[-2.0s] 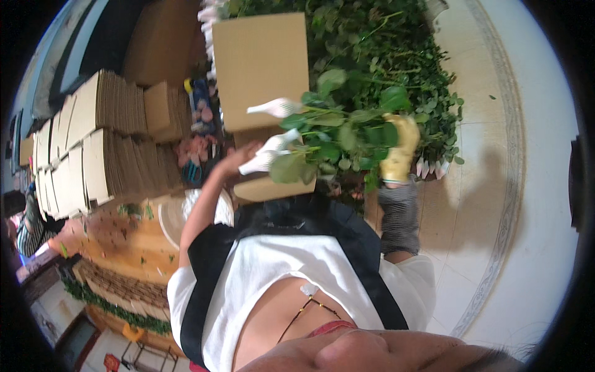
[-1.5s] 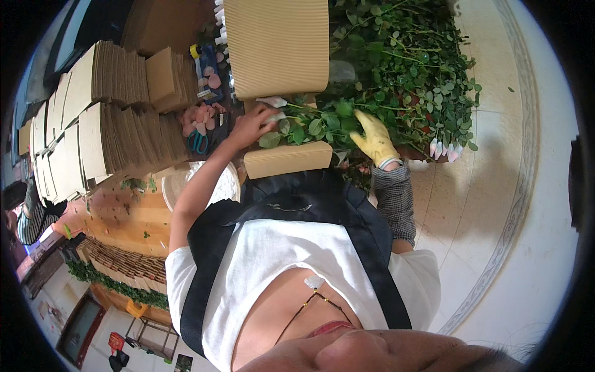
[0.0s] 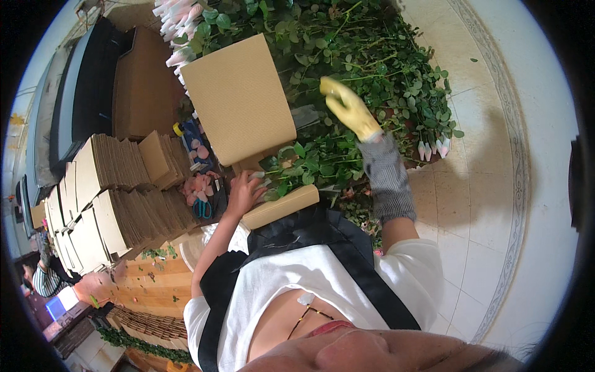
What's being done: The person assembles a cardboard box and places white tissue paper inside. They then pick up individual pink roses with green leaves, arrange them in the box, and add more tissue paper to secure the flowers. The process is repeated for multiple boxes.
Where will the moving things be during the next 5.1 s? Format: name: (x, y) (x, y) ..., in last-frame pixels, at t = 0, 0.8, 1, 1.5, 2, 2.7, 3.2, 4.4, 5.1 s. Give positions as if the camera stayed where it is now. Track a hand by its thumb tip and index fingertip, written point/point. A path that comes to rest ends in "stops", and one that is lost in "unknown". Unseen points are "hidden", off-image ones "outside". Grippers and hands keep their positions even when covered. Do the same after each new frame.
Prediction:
bunch of pink roses: (302, 167) (293, 176) (293, 176) (293, 176) (293, 176) (293, 176) (293, 176) (293, 176) (283, 181)
pink rose with leafy stem: hidden (305, 165) (293, 160) (291, 152) stops
pink rose with leafy stem: hidden hidden hidden hidden (308, 56) (291, 167) (279, 166) (253, 161) (253, 161)
white mesh bud sleeve: hidden hidden hidden hidden hidden hidden (261, 198) (261, 198) (230, 200)
left hand: (263, 190)/(259, 182) (264, 188)/(259, 171) (264, 188)/(259, 169) (262, 190)/(256, 172) (263, 188)/(256, 170) (264, 186)/(261, 169) (262, 181)/(258, 170) (240, 196)/(242, 194) (225, 201)/(230, 199)
right hand: (329, 100)/(325, 80) (339, 153)/(320, 140) (315, 162)/(306, 153) (311, 158)/(307, 150) (321, 62)/(322, 64) (333, 166)/(333, 158) (332, 153)/(325, 140) (315, 167)/(304, 149) (281, 189)/(284, 184)

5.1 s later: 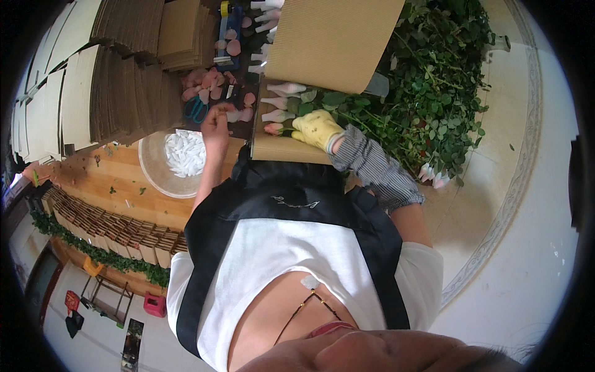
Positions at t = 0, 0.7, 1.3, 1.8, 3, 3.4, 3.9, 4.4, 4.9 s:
long corrugated cardboard sheet: (325, 51) (325, 51) (325, 51) (325, 51) (325, 51) (325, 51) (325, 51) (325, 51) (340, 36)
pink rose with leafy stem: (324, 100) (324, 100) (314, 92) (311, 100) (304, 100) (299, 102) (298, 99) (298, 99) hidden
pink rose with leafy stem: (330, 102) (330, 102) (330, 102) (330, 102) (309, 90) (310, 87) (311, 86) (312, 88) hidden
white mesh bud sleeve: (275, 116) (248, 108) hidden hidden hidden hidden hidden hidden hidden
white mesh bud sleeve: (275, 102) (275, 102) (251, 100) hidden hidden hidden hidden hidden hidden
left hand: (229, 113)/(235, 113) (257, 103)/(249, 105) (263, 99)/(256, 103) (248, 96)/(243, 95) (266, 115)/(267, 112) (284, 104)/(275, 90) (277, 104)/(270, 91) (256, 90)/(263, 86) (289, 123)/(280, 122)
right hand: (295, 131)/(300, 127) (298, 117)/(304, 113) (304, 103)/(311, 96) (304, 97)/(311, 96) (296, 110)/(297, 95) (297, 111)/(298, 96) (292, 103)/(292, 87) (289, 105)/(290, 95) (308, 97)/(300, 82)

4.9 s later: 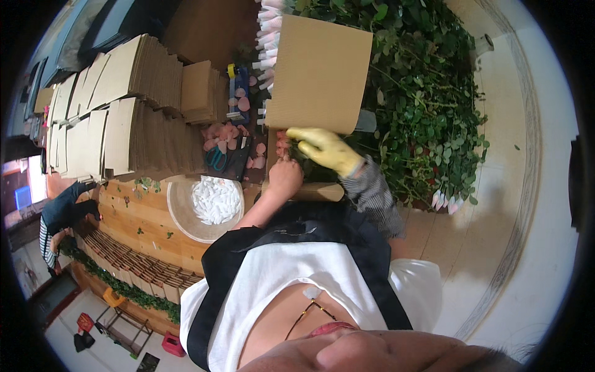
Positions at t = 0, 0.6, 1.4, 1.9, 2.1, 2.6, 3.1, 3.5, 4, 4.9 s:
long corrugated cardboard sheet: (319, 84) (311, 178) (307, 165) (306, 168) (308, 169) (308, 169) (308, 169) (297, 147) (306, 151) (306, 151)
small cardboard piece: (195, 86) (195, 86) (200, 75) (201, 79) (193, 70) (273, 159) (298, 159) (301, 158) (335, 157) (335, 157)
left hand: (297, 168)/(290, 168) (290, 167)/(288, 159) (219, 82)/(197, 81) (218, 87)/(191, 80) (215, 85)/(180, 74) (271, 146)/(275, 152) (283, 152)/(271, 152) (300, 212)/(304, 188) (288, 168)/(278, 168) (296, 162)/(292, 149)
right hand: (306, 142)/(298, 129) (316, 145)/(305, 132) (303, 167)/(297, 141) (302, 166)/(296, 141) (303, 167)/(295, 141) (303, 167)/(297, 142) (294, 169)/(288, 137) (290, 173)/(287, 139) (303, 148)/(294, 129) (432, 100)/(429, 94)

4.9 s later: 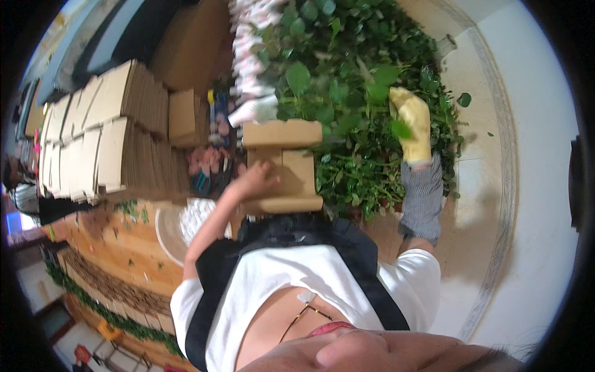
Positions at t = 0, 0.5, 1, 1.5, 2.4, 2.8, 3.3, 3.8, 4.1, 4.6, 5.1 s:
pair of pink roses: (335, 100) (316, 172) (316, 182) (314, 179) (310, 175) stops
pink rose with leafy stem: hidden hidden hidden (320, 86) (307, 193) stops
pink rose with leafy stem: hidden hidden hidden hidden hidden hidden (327, 118) (351, 128) (308, 163) stops
left hand: (275, 179)/(270, 168) (268, 175)/(267, 174) (269, 191)/(271, 179) (265, 194)/(268, 180) (267, 185)/(272, 173) (266, 190)/(270, 174) (266, 188)/(269, 171) (268, 186)/(266, 163) stops
right hand: (393, 100)/(389, 95) (356, 178)/(355, 169) (355, 191)/(353, 176) (334, 82)/(334, 74) (343, 195)/(341, 193) (343, 165)/(342, 149) (356, 148)/(359, 137) (380, 165)/(378, 152) (331, 169)/(328, 163) (328, 172)/(328, 161) (351, 87)/(352, 82)

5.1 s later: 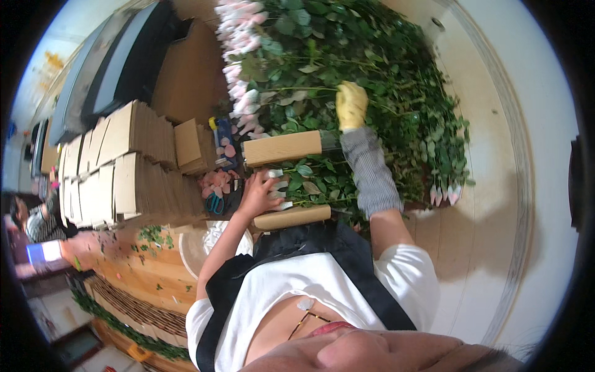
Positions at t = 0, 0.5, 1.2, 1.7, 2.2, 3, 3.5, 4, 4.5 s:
pair of pink roses: (316, 184) (316, 184) (316, 184) (316, 184) (316, 184) (304, 187) (306, 189) (306, 183) (304, 184)
pink rose with leafy stem: (311, 89) (321, 170) (319, 165) (310, 167) (295, 165) stops
white mesh bud sleeve: hidden hidden hidden hidden (276, 199) (276, 196) (232, 191) hidden hidden
white mesh bud sleeve: (245, 100) (258, 197) (273, 166) (267, 172) (263, 169) stops
left hand: (279, 199)/(277, 178) (286, 200)/(280, 175) (282, 198)/(277, 182) (285, 198)/(282, 182) (253, 193)/(254, 191) (259, 196)/(254, 197) (230, 196)/(233, 196) (270, 186)/(266, 189) (269, 176)/(267, 177)
right hand: (344, 93)/(344, 88) (374, 164)/(374, 160) (340, 173)/(339, 169) (332, 176)/(331, 166) (325, 189)/(319, 169) (290, 197)/(291, 194) (291, 199)/(295, 196) (295, 182)/(296, 183) (294, 177)/(301, 173)

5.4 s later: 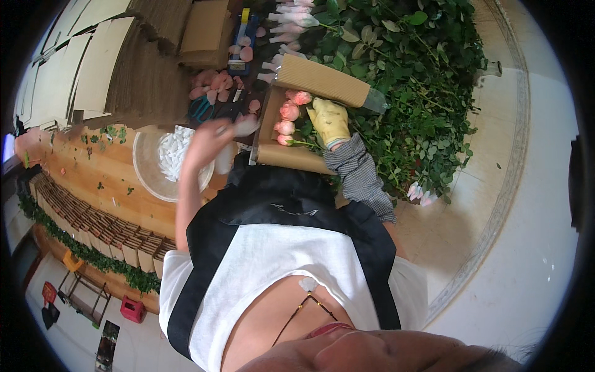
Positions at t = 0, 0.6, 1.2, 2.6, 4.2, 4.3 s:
long corrugated cardboard sheet: (309, 115) (309, 115) (309, 115) (309, 115) (299, 125) (303, 135)
pink rose with leafy stem: (324, 104) (322, 107) (322, 107) (309, 113) hidden hidden
pink rose with leafy stem: (335, 107) (332, 109) (332, 109) (320, 108) hidden hidden
left hand: (232, 129)/(228, 128) (265, 116)/(267, 119) (287, 140)/(285, 137) (285, 111)/(276, 98) (277, 109)/(277, 112) (277, 110)/(276, 113)
right hand: (308, 109)/(315, 107) (298, 140)/(300, 127) (292, 137)/(296, 133) (301, 118)/(306, 105) (320, 190)/(313, 176) (325, 196)/(314, 178)

